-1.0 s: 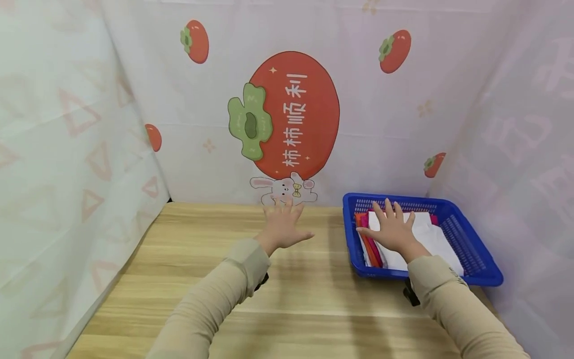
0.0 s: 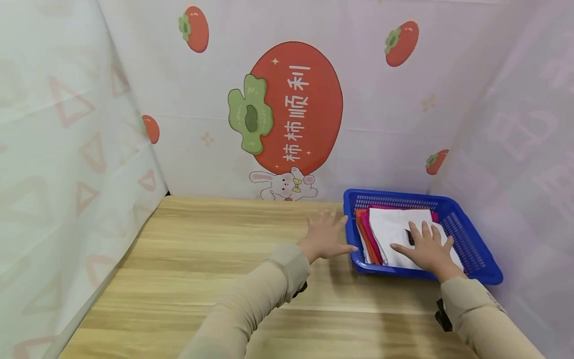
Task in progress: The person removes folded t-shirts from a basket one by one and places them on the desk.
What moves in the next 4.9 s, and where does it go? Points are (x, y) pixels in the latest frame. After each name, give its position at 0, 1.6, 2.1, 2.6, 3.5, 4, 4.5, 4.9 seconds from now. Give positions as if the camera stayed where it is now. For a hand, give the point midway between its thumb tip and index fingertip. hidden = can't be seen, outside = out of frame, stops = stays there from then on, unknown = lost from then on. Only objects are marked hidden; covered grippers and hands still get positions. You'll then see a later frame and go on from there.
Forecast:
white folded t-shirt with black label: (409, 236) (409, 238) (409, 238) (410, 239) (409, 239) (408, 235) (404, 230) (391, 225)
left hand: (354, 233) (386, 242) (384, 243) (388, 245) (389, 242) (383, 238) (376, 231) (362, 222)

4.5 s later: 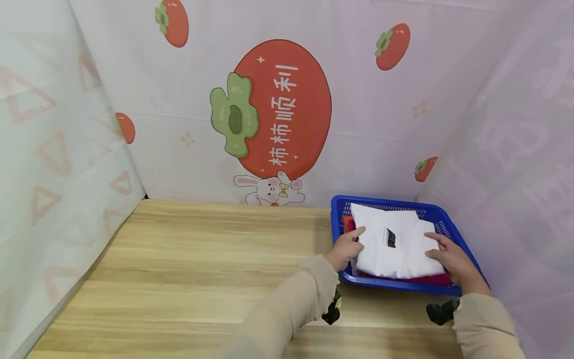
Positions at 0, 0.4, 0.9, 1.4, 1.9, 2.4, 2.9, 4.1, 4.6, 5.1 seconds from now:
white folded t-shirt with black label: (395, 241) (381, 236) (351, 234) (321, 234) (295, 238) (277, 242) (267, 249) stops
left hand: (364, 240) (351, 231) (319, 229) (288, 229) (263, 232) (247, 238) (237, 243) (234, 255) (236, 256) (232, 250)
right hand: (426, 243) (413, 236) (384, 233) (353, 233) (327, 235) (306, 241) (294, 246) (297, 257) stops

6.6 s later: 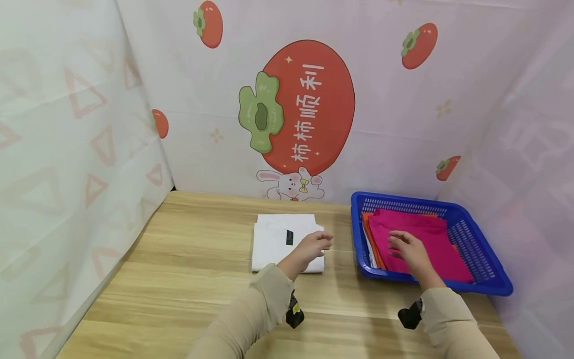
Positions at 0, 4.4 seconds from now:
left hand: (334, 240) (400, 254)
right hand: (392, 235) (456, 256)

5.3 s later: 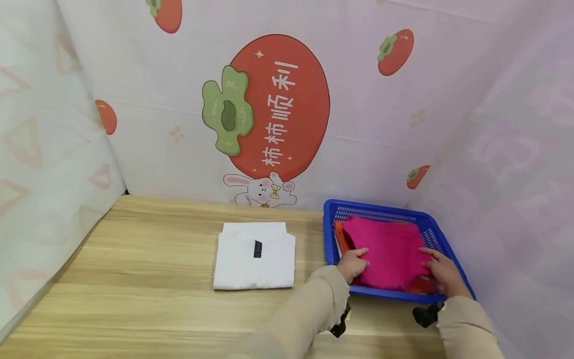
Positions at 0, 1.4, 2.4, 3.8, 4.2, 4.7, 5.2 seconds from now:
magenta folded t-shirt: (388, 253) (363, 255) (301, 270) (195, 257) (183, 252) (172, 256) (169, 250)
left hand: (371, 258) (333, 246) (268, 263) (159, 255) (147, 247) (131, 255) (128, 247)
right hand: (422, 257) (405, 266) (338, 278) (235, 255) (220, 255) (206, 264) (203, 265)

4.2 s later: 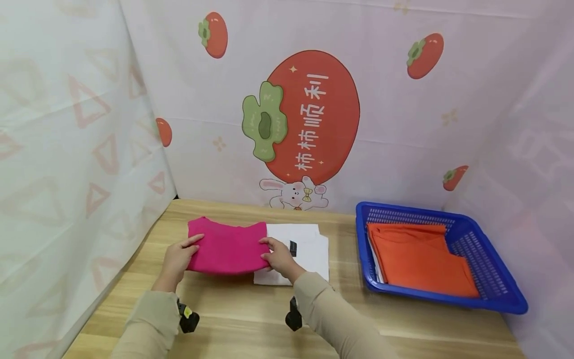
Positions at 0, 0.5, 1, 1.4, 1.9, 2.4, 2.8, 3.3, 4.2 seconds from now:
magenta folded t-shirt: (228, 246) (218, 251) (215, 246) (214, 249) stops
left hand: (197, 242) (184, 249) (182, 242) (178, 250) (185, 255) (178, 255) (185, 252) (214, 252) (269, 250)
right hand: (259, 251) (247, 259) (244, 260) (245, 266) (242, 269) (246, 267) (252, 264) (270, 259) (319, 257)

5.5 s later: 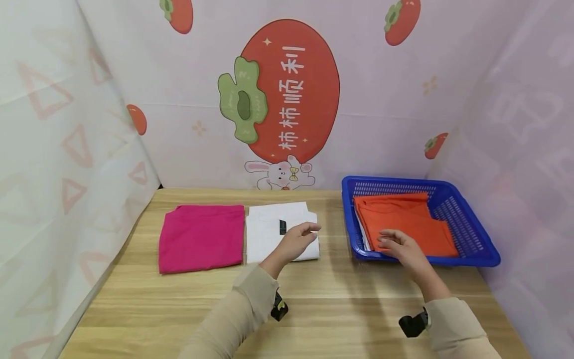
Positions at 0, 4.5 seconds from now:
left hand: (320, 231) (389, 247)

